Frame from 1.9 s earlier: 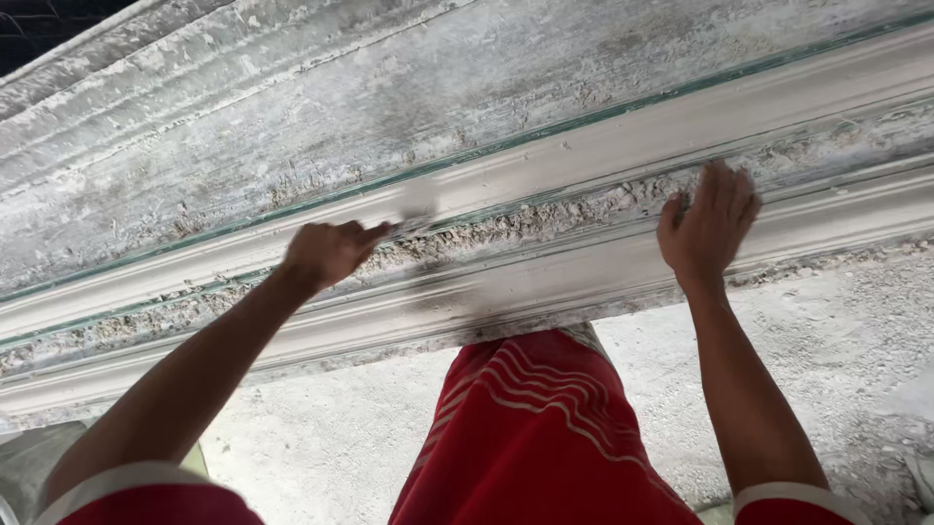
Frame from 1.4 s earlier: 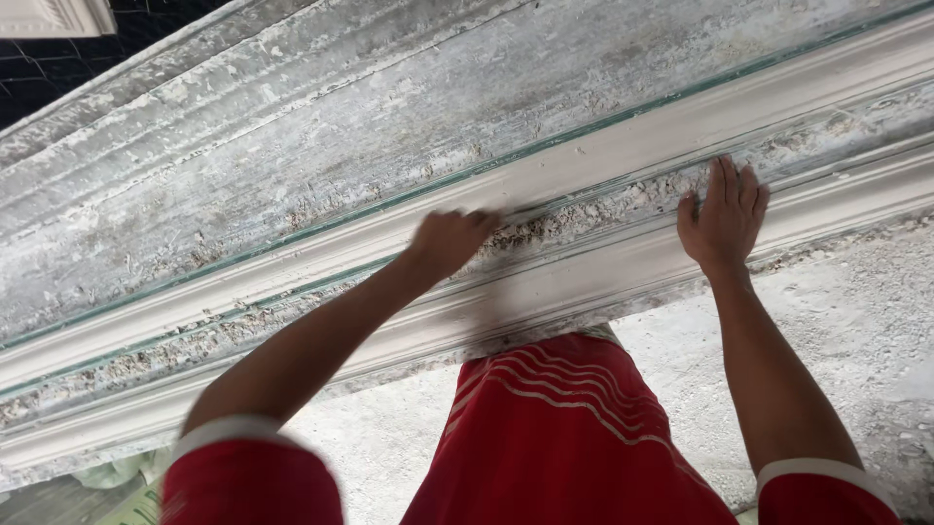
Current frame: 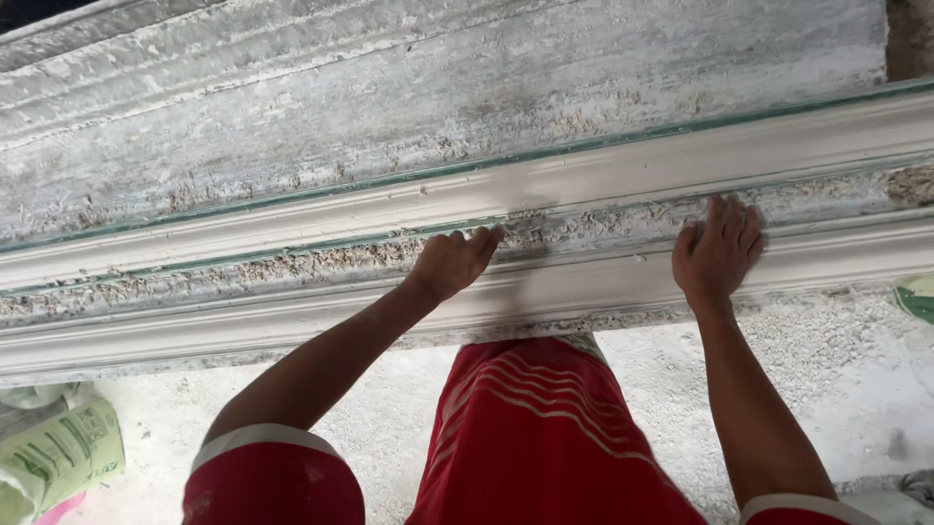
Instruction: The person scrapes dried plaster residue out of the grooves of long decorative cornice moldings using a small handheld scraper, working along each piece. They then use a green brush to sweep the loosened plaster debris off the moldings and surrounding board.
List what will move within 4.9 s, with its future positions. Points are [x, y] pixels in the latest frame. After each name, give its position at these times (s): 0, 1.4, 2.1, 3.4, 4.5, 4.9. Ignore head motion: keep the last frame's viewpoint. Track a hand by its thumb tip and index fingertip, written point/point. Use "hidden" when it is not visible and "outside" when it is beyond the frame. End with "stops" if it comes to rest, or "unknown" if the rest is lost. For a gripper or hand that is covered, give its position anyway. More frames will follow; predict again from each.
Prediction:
small metal scraper with patterned handle: [506, 229] [535, 209] [557, 209] [595, 218] [591, 195] [583, 212]
left hand: [478, 247]/[502, 224] [500, 221]/[527, 201] [524, 220]/[553, 202] [573, 240]/[586, 219] [567, 204]/[550, 206] [553, 224]/[561, 211]
right hand: [692, 226]/[713, 199] [694, 231]/[715, 206] [695, 234]/[712, 210] [692, 231]/[710, 205] [811, 214]/[839, 185] [818, 214]/[845, 189]

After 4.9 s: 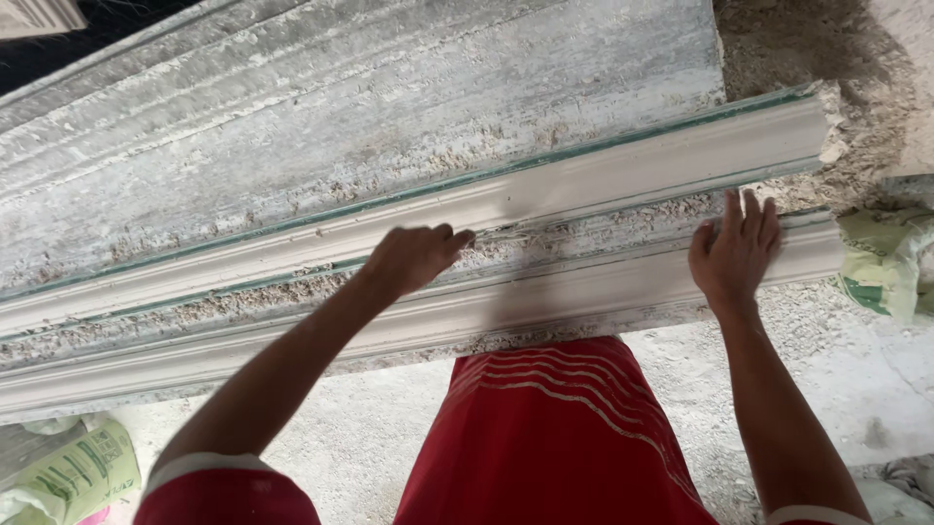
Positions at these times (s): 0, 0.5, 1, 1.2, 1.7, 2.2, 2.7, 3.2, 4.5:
small metal scraper with patterned handle: [479, 238] [487, 245] [468, 252] [459, 258] [489, 253] [529, 229] [491, 230] [505, 226] [560, 213]
left hand: [449, 252]/[458, 238] [456, 264]/[475, 244] [429, 266]/[454, 251] [431, 269]/[458, 255] [454, 266]/[475, 249] [521, 267]/[524, 262] [474, 248]/[487, 228] [484, 242]/[498, 224] [532, 225]/[551, 210]

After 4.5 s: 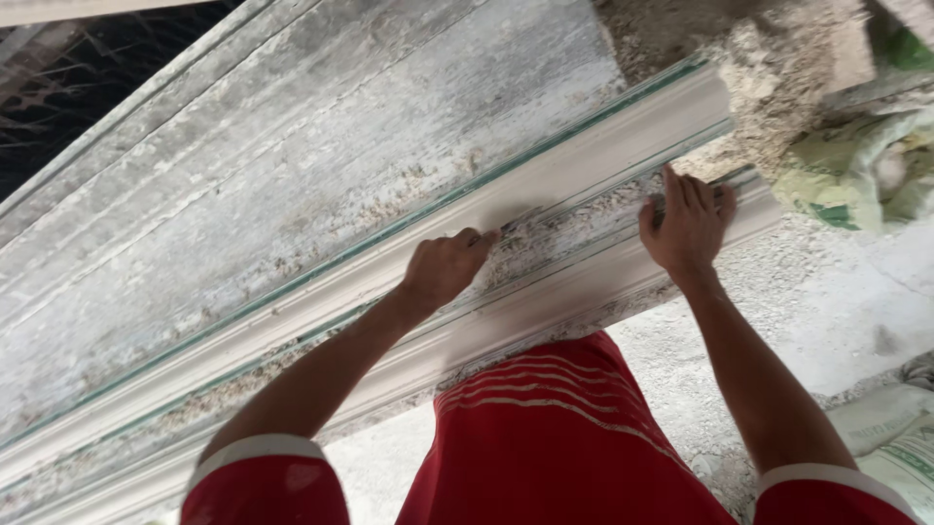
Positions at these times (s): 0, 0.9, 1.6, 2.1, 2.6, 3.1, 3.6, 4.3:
small metal scraper with patterned handle: [499, 232] [490, 237] [454, 264] [644, 176] [712, 142] [702, 151] [458, 277] [636, 25]
left hand: [476, 251]/[490, 231] [473, 256]/[488, 232] [420, 286]/[447, 263] [613, 213]/[630, 177] [680, 184]/[684, 157] [675, 187]/[682, 160] [430, 297]/[455, 276] [649, 32]/[639, 49]
right hand: [653, 199]/[670, 170] [640, 204]/[657, 177] [641, 200]/[656, 178] [636, 204]/[654, 183] [630, 210]/[646, 191] [636, 211]/[657, 186] stops

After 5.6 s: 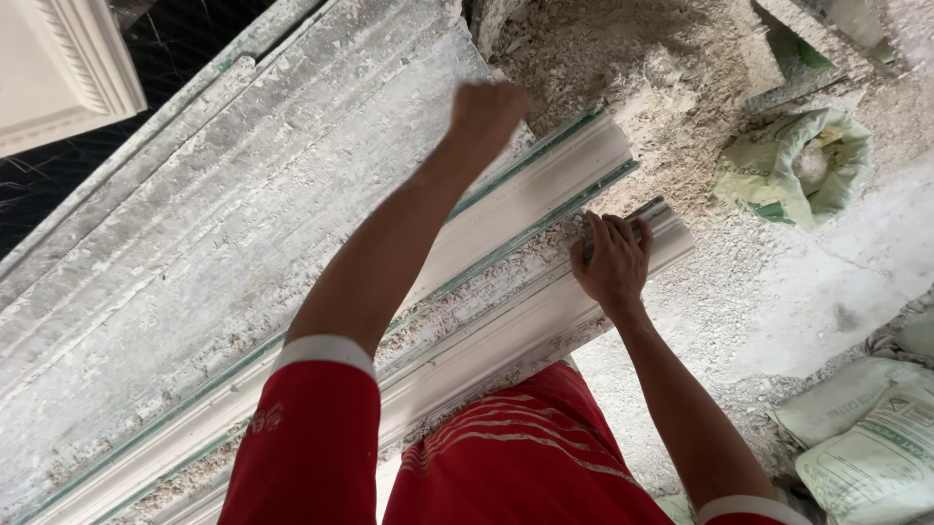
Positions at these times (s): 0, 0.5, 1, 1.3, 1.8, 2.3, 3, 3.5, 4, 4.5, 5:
small metal scraper with patterned handle: [499, 82] [548, 146] [588, 108] [559, 109] [544, 76] [444, 194] [481, 255] [424, 294] [478, 257] [499, 262] [451, 332]
left hand: [508, 109]/[515, 115] [526, 169]/[536, 136] [574, 124]/[576, 107] [543, 123]/[537, 109] [536, 96]/[546, 73] [429, 222]/[442, 197] [452, 283]/[472, 260] [392, 315]/[421, 296] [461, 289]/[478, 261] [491, 294]/[488, 268] [455, 364]/[439, 335]
right hand: [580, 237]/[592, 214] [582, 235]/[593, 212] [581, 235]/[593, 212] [579, 237]/[591, 214] [580, 236]/[592, 212] [581, 225]/[592, 202] [581, 217]/[592, 194] [579, 218]/[588, 194] [584, 217]/[591, 196] [593, 213]/[597, 191] [600, 200]/[604, 181]

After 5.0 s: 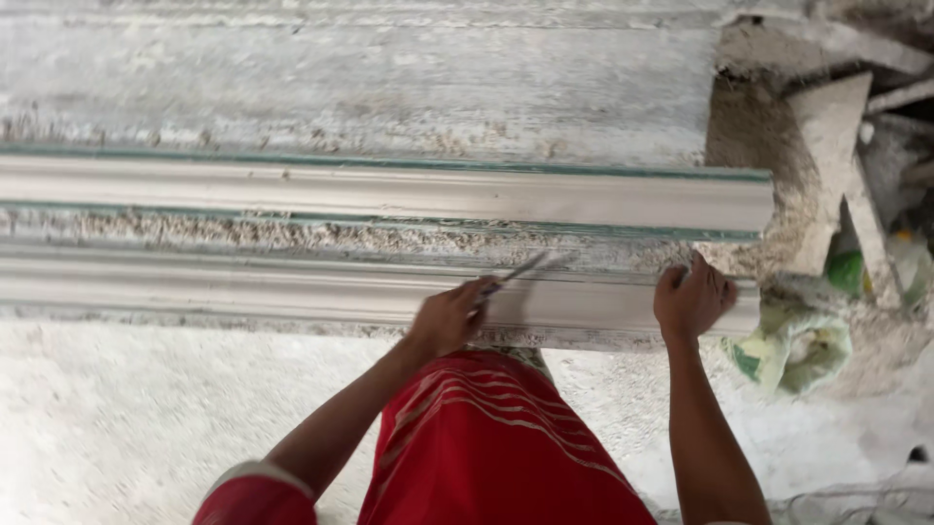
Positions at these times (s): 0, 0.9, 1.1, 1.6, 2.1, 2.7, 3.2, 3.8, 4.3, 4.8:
small metal scraper with patterned handle: [504, 280] [219, 379] [129, 429] [68, 406] outside outside outside outside outside outside
left hand: [487, 308]/[491, 276] [232, 409]/[215, 387] [142, 450]/[127, 436] [80, 408]/[76, 403] outside outside outside outside stops
right hand: [682, 265]/[694, 253] [334, 312]/[352, 319] [217, 352]/[222, 342] [99, 371]/[104, 350] outside outside outside outside outside outside

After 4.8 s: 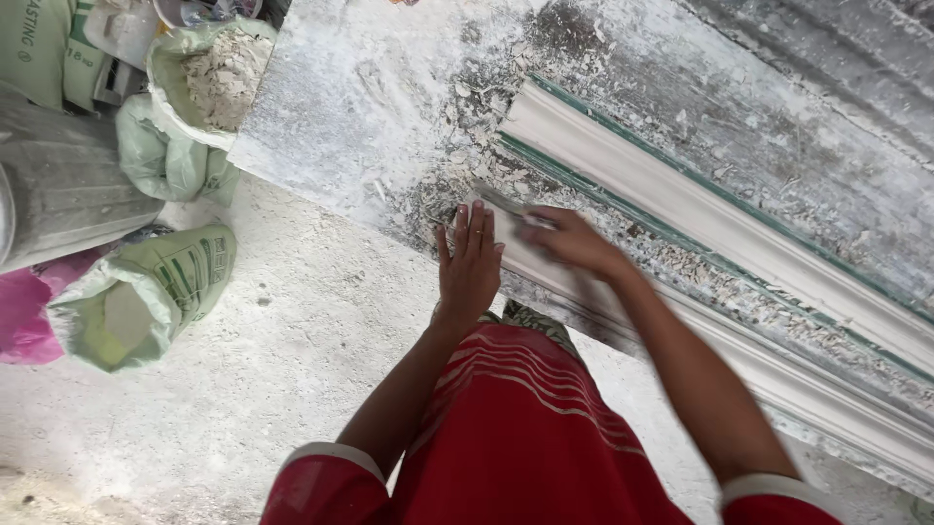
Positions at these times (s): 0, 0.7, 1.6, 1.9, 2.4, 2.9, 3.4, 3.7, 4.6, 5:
small metal scraper with patterned handle: [514, 209] [516, 219] [540, 228] [548, 233] [457, 185] [663, 308] [584, 279] [589, 281] [600, 278] [616, 286]
left hand: [499, 246]/[486, 212] [498, 248]/[503, 217] [508, 233]/[539, 219] [526, 238]/[560, 222] [431, 191]/[464, 172] [617, 309]/[664, 302] [551, 282]/[587, 286] [544, 270]/[583, 279] [563, 272]/[601, 279] [600, 283]/[632, 293]
right hand: [529, 235]/[525, 224] [542, 308]/[537, 285] [694, 375]/[748, 395] [675, 368]/[734, 393] [671, 365]/[729, 391] stops

